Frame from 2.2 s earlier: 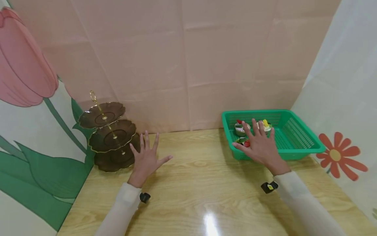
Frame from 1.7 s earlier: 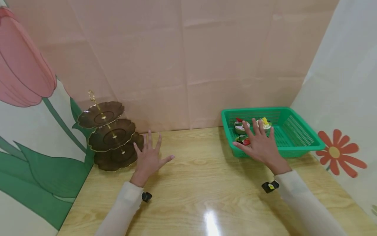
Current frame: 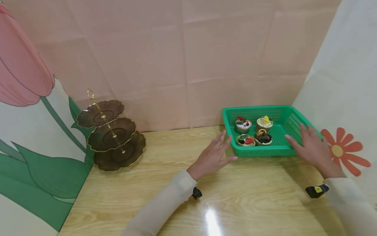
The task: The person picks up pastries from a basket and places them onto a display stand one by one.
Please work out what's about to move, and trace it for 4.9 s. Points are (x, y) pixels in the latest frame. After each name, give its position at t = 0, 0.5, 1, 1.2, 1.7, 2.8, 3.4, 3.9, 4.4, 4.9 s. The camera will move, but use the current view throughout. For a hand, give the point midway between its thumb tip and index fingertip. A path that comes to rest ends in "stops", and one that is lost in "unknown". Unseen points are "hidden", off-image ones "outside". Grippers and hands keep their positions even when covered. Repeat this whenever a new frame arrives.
green plastic basket: (273, 131) (273, 131) (272, 130) (269, 132) (258, 135) (230, 142) stops
pink frosted fruit cupcake: (243, 125) (243, 125) (242, 124) (240, 125) (231, 129) (208, 137) (210, 136) stops
strawberry-topped cream cupcake: (246, 141) (246, 141) (245, 140) (242, 142) (233, 147) (208, 157) stops
chocolate-topped cupcake: (263, 138) (263, 138) (262, 138) (260, 139) (251, 144) (226, 153) stops
left hand: (240, 147) (247, 153) (245, 153) (242, 155) (231, 162) (204, 176) (203, 176) (203, 175) (204, 173) (207, 159)
right hand: (303, 130) (312, 132) (311, 133) (309, 135) (299, 140) (273, 147) (273, 146) (273, 148) (274, 149) (279, 142)

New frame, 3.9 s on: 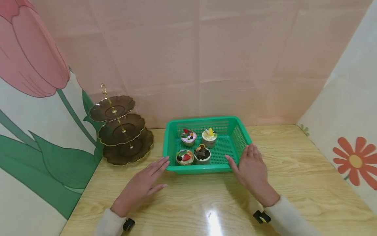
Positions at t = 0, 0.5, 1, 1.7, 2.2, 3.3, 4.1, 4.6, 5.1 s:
left hand: (174, 174) (174, 173) (177, 159) (190, 132) (191, 134) (197, 140) (197, 140) (197, 139) (196, 135)
right hand: (245, 152) (245, 153) (250, 146) stops

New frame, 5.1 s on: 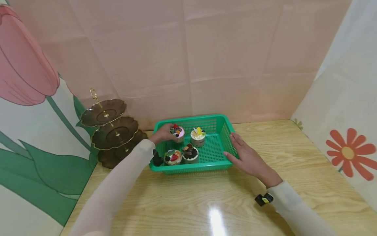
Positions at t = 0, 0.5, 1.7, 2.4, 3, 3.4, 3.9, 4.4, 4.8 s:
pink frosted fruit cupcake: (177, 133) (175, 132) (165, 126) (149, 123) (127, 120) (114, 117) (95, 114) (89, 113) (87, 111)
left hand: (184, 135) (182, 132) (175, 127) (157, 122) (135, 119) (121, 117) (103, 114) (98, 113) (94, 111)

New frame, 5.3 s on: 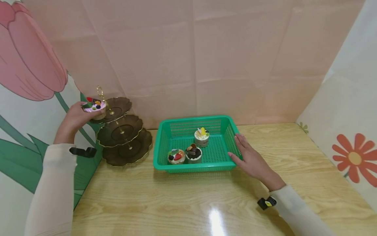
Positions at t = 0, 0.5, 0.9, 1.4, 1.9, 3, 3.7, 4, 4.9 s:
left hand: (101, 108) (105, 109) (103, 108) (93, 104) (111, 113) (173, 143) (181, 153) (181, 156) (181, 160)

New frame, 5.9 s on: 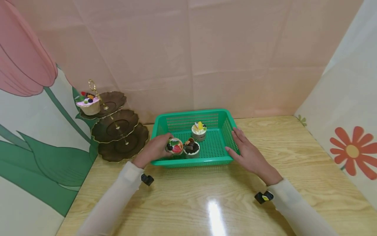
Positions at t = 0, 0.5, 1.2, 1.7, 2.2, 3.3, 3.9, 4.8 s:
strawberry-topped cream cupcake: (174, 147) (172, 142) (155, 129) (139, 119) (119, 105) (108, 99) stops
left hand: (181, 147) (178, 143) (162, 130) (144, 119) (124, 106) (115, 100) stops

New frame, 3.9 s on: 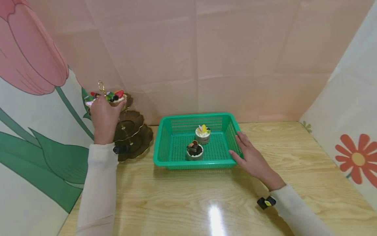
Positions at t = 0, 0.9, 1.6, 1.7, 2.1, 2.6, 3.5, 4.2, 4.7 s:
left hand: (123, 102) (123, 100) (122, 103) (122, 103) (120, 103) (122, 102) (180, 132) (196, 148) (199, 151)

